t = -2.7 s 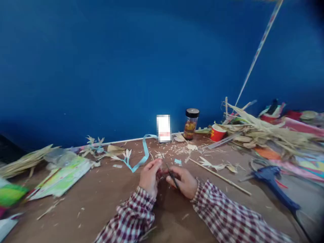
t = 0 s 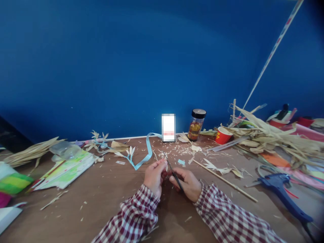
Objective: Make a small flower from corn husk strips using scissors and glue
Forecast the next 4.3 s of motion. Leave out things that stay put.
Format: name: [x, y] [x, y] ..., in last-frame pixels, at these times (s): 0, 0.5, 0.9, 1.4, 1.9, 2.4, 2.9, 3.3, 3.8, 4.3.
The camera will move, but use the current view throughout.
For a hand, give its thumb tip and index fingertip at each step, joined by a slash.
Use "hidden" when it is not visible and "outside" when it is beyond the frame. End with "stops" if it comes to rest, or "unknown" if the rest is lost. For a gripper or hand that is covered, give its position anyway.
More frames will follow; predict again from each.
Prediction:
right hand: [170, 178]/[167, 178] [170, 179]/[168, 177] [171, 179]/[170, 179] [171, 179]/[169, 178] [170, 179]/[169, 178] [173, 174]/[171, 171] [171, 178]/[168, 174] [174, 172]/[171, 171] [174, 172]/[171, 171] [172, 177]/[168, 174]

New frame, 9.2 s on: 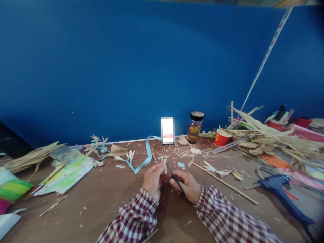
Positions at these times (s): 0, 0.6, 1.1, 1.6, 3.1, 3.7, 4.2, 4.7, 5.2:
black-handled scissors: [175, 178] [176, 175] [177, 175] [177, 169] [177, 165] [177, 163] [173, 165] [170, 163] [168, 162]
small corn husk piece: [166, 169] [165, 169] [166, 168] [163, 161] [174, 176] stops
left hand: [166, 164]/[165, 163] [165, 164]/[164, 163] [166, 164]/[164, 164] [165, 162]/[162, 160] [151, 162]/[156, 173] [128, 158]/[154, 149] [122, 159]/[148, 149] [119, 160]/[144, 150] [115, 160]/[139, 149]
right hand: [170, 181]/[168, 180] [171, 178]/[170, 177] [172, 176]/[170, 176] [175, 176]/[178, 165] [181, 170]/[178, 160] [181, 169]/[178, 160] [177, 169]/[177, 166] [175, 162]/[172, 161] [175, 162]/[172, 162]

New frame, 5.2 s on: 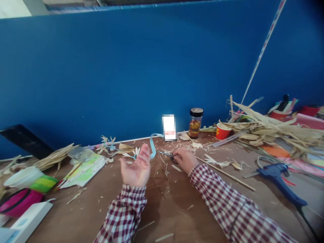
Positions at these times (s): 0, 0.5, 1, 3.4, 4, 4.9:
left hand: [124, 156]/[144, 146] [123, 156]/[142, 147] [120, 158]/[141, 148] [164, 172]/[158, 157] [163, 173]/[160, 159] [169, 175]/[169, 164]
right hand: [177, 156]/[175, 156] [156, 183]/[149, 166] [158, 183]/[153, 179] unknown

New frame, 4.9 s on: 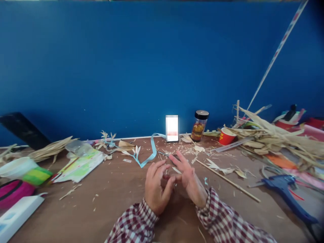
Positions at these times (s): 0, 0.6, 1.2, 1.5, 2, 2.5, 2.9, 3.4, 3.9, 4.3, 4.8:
left hand: [171, 178]/[171, 167] [161, 168]/[163, 167] [146, 159]/[146, 158] [164, 171]/[167, 166] [196, 202]/[203, 198] [190, 198]/[197, 191] [190, 198]/[193, 189] stops
right hand: [194, 167]/[179, 152] [187, 169]/[177, 155] [233, 141]/[218, 139] [233, 140]/[214, 137] [222, 142]/[203, 141] [179, 171]/[175, 164] [176, 178]/[170, 172] [178, 172]/[170, 173] stops

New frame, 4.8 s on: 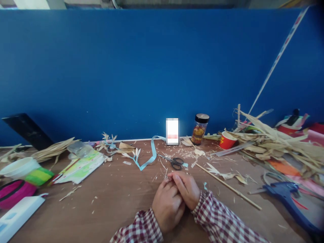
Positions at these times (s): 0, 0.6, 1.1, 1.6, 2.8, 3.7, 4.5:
left hand: [186, 202]/[191, 193] [186, 201]/[191, 191] [186, 201]/[190, 191] [186, 201]/[190, 195] [184, 199]/[189, 195] [187, 202]/[190, 190] [181, 193]/[186, 192]
right hand: [176, 176]/[169, 176] [175, 176]/[169, 174] [175, 176]/[169, 175] [175, 176]/[169, 175] [183, 192]/[178, 183] [186, 144]/[180, 144] [195, 141]/[190, 139]

